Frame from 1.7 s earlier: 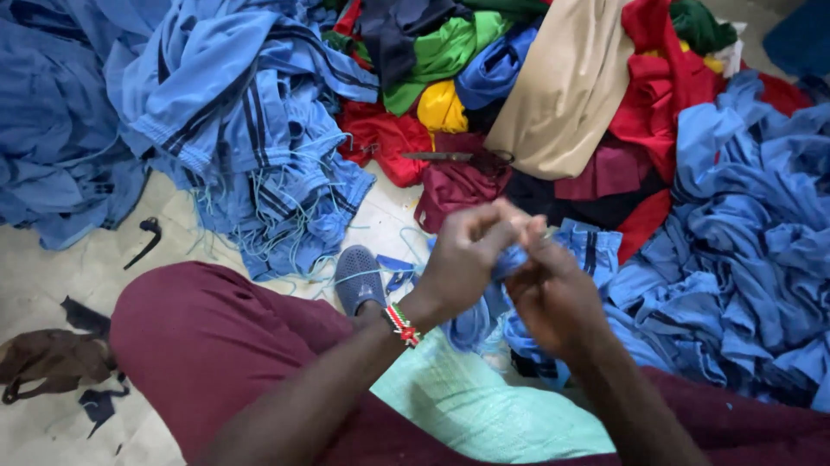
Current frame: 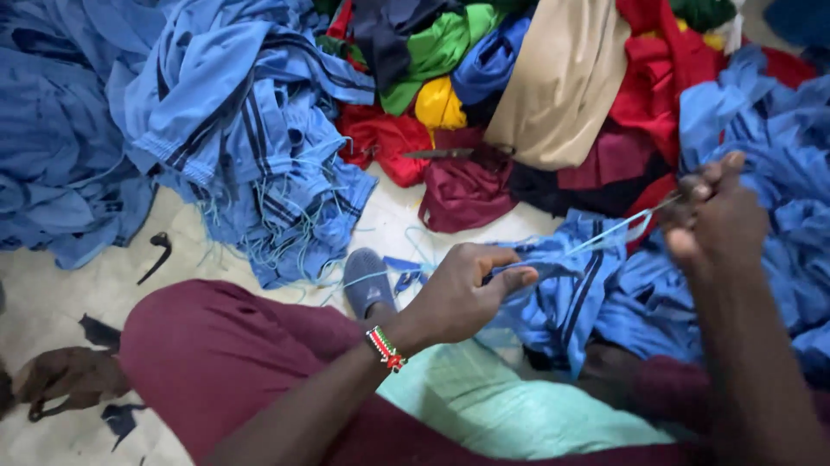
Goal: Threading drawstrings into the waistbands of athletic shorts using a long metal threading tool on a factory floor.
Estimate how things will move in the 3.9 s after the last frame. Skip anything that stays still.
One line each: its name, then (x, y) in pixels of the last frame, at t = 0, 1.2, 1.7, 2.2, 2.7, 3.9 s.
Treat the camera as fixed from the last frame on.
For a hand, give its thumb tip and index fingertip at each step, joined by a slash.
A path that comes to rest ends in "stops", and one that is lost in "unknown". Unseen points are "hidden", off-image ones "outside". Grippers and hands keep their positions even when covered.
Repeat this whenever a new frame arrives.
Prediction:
blue shorts with navy stripes: (551, 291) (500, 279) (516, 272) (509, 274) (486, 285) (492, 270)
long metal threading tool: (672, 199) (550, 238) (587, 216) hidden hidden hidden
metal scissors: (456, 153) (456, 153) (456, 153) (456, 153) (456, 153) (441, 162)
long light-blue drawstring cord: (610, 233) (478, 332) (478, 332) (478, 332) (478, 332) (422, 241)
left hand: (533, 273)/(516, 294) (477, 263)/(505, 246) (481, 234)/(483, 235) (468, 234)/(463, 227) (393, 181)/(389, 187) (424, 244)/(430, 261)
right hand: (730, 159)/(715, 171) (512, 253)/(507, 239) (555, 228)/(538, 215) (543, 255)/(537, 230) (591, 398)/(585, 361) (479, 191)/(475, 187)

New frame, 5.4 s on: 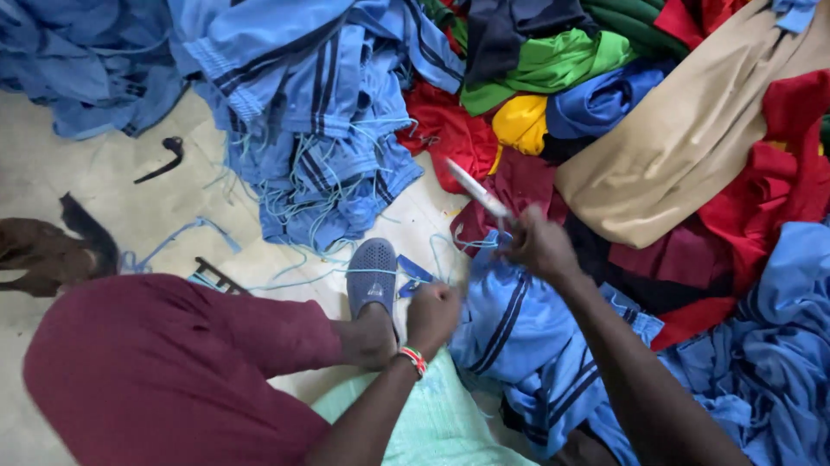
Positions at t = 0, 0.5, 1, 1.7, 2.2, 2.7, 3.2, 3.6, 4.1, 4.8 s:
blue shorts with navy stripes: (508, 324) (513, 326) (534, 311) outside (245, 30) stops
long metal threading tool: hidden hidden (488, 425) (573, 440) (703, 461) (747, 447) outside outside outside outside
metal scissors: (493, 207) (513, 184) stops
long light-blue drawstring cord: (441, 265) (450, 259) (496, 362) (477, 450) outside (796, 445) outside outside outside outside
left hand: (453, 300)/(457, 313) (514, 259)/(516, 266) (558, 233)/(560, 214) (189, 6)/outside (721, 464)/(793, 441) outside outside outside outside outside
right hand: (501, 258)/(524, 234) (490, 302)/(494, 285) (484, 373)/(495, 386) (525, 333)/(523, 348) (804, 367)/(747, 329) (828, 427)/(797, 416) outside outside outside outside

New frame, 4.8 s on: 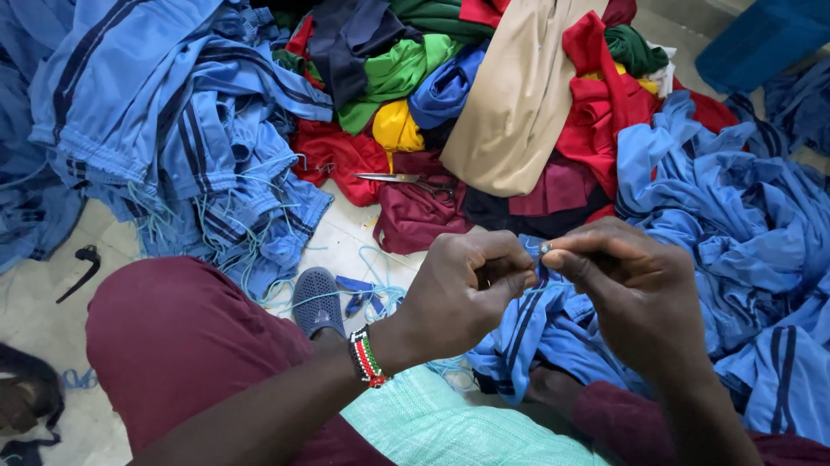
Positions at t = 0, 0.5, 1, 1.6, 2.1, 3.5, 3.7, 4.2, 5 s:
blue shorts with navy stripes: (525, 334) (525, 334) (525, 334) (525, 334) (525, 334) (502, 261) (500, 284) (526, 266) (507, 330)
long metal threading tool: (534, 265) (516, 250) (504, 277) (517, 266) (543, 291) (638, 163) (629, 163) (626, 175) (580, 204)
long light-blue drawstring cord: (542, 252) (520, 251) (582, 261) (647, 253) (525, 318) (479, 387) (473, 392) (478, 372) hidden
left hand: (527, 286)/(530, 278) (531, 268)/(524, 238) (527, 289)/(543, 263) (533, 274)/(541, 270) (567, 251)/(576, 259) (428, 185)/(445, 193) (428, 238)/(465, 231) (479, 297)/(487, 251) (521, 323)/(574, 261)
right hand: (548, 265)/(550, 254) (532, 262)/(528, 249) (632, 261)/(640, 253) (727, 235)/(740, 223) (582, 297)/(565, 308) (617, 234)/(650, 240) (613, 240)/(644, 242) (590, 254)/(614, 238) (581, 292)/(595, 266)

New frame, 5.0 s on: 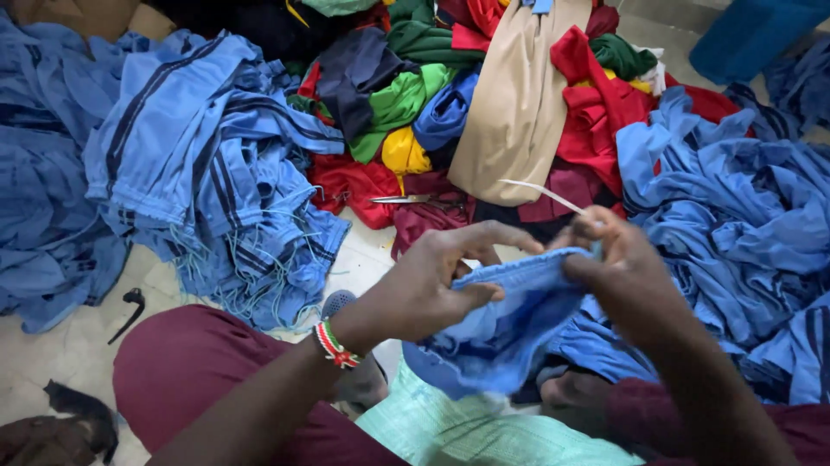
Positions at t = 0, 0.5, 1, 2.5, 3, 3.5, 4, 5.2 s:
blue shorts with navy stripes: (499, 317) (474, 313) (469, 313) (480, 321) (485, 318) (483, 318) (482, 315) (490, 309)
long metal threading tool: (551, 194) (556, 219) (524, 256) hidden hidden hidden hidden hidden
left hand: (497, 299)/(534, 238) (473, 305)/(506, 254) (466, 309)/(506, 243) (464, 269)/(471, 255) (441, 273)/(465, 246) (458, 268)/(476, 249) (478, 260)/(474, 273) (462, 263)/(467, 252)
right hand: (563, 275)/(571, 248) (600, 241)/(593, 269) (572, 253)/(579, 295) (512, 256)/(504, 278) (501, 263)/(496, 257) (479, 263)/(483, 250) (522, 231)/(495, 257) (512, 255)/(517, 252)

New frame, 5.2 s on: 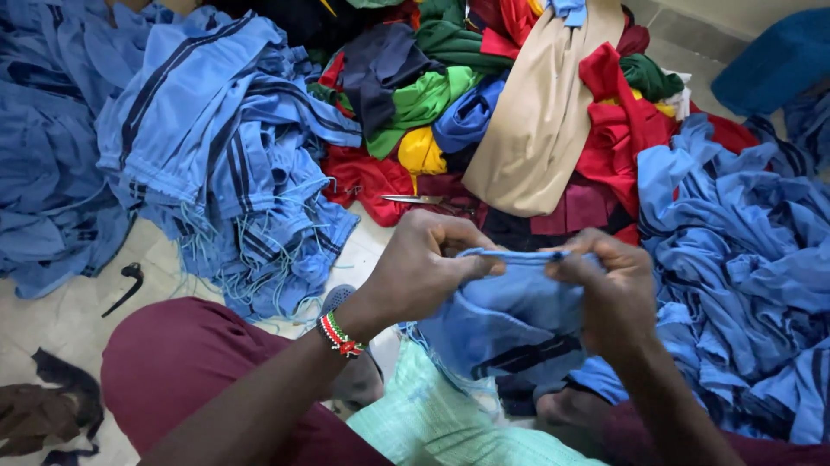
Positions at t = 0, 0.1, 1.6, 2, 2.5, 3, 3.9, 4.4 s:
blue shorts with navy stripes: (508, 317) (511, 313) (510, 320) (514, 294) (537, 310) (472, 294) (502, 311) (488, 335)
left hand: (495, 270)/(500, 260) (499, 272)/(506, 262) (513, 284)/(521, 287) (517, 259)/(493, 280) (504, 272)/(473, 316) (463, 252)/(466, 252) (454, 266)/(485, 253) (483, 283)/(502, 258)
right hand: (541, 266)/(546, 263) (548, 269)/(552, 269) (551, 246)/(530, 285) (594, 254)/(591, 288) (609, 285)/(614, 237) (556, 281)/(559, 247) (557, 267)/(564, 263) (493, 285)/(499, 252)

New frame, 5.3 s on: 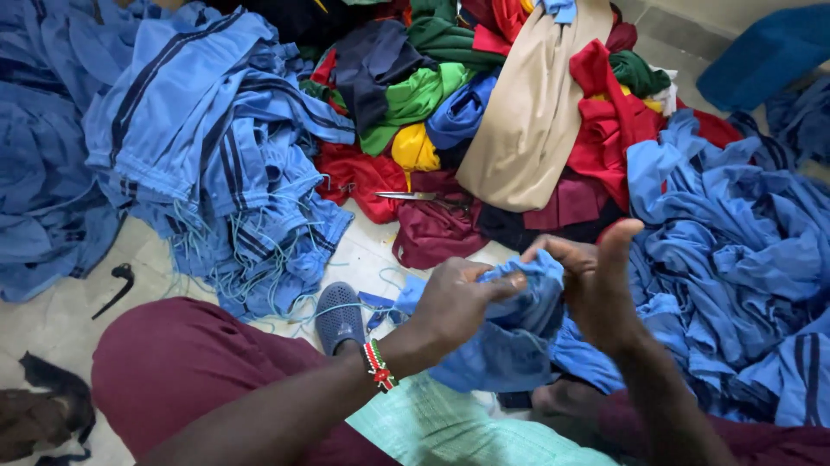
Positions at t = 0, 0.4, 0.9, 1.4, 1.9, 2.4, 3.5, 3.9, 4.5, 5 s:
blue shorts with navy stripes: (503, 330) (529, 274) (497, 292) (500, 304) (498, 311) (514, 284) (490, 330) (494, 282) (462, 311) (477, 314)
left hand: (518, 288)/(505, 308) (507, 255)/(470, 299) (498, 267)/(490, 285) (491, 260)/(494, 246) (506, 271)/(502, 265) (471, 260)/(497, 243) (509, 256)/(507, 261) (505, 266)/(498, 215) (511, 236)/(476, 231) (478, 216)/(498, 266)
right hand: (595, 226)/(524, 269) (597, 249)/(607, 259) (520, 314)/(526, 239) (500, 267)/(513, 237) (510, 262)/(516, 257) (561, 246)/(570, 250) (520, 268)/(515, 274) (544, 233)/(533, 262) (476, 277)/(471, 243) (523, 232)/(482, 221)

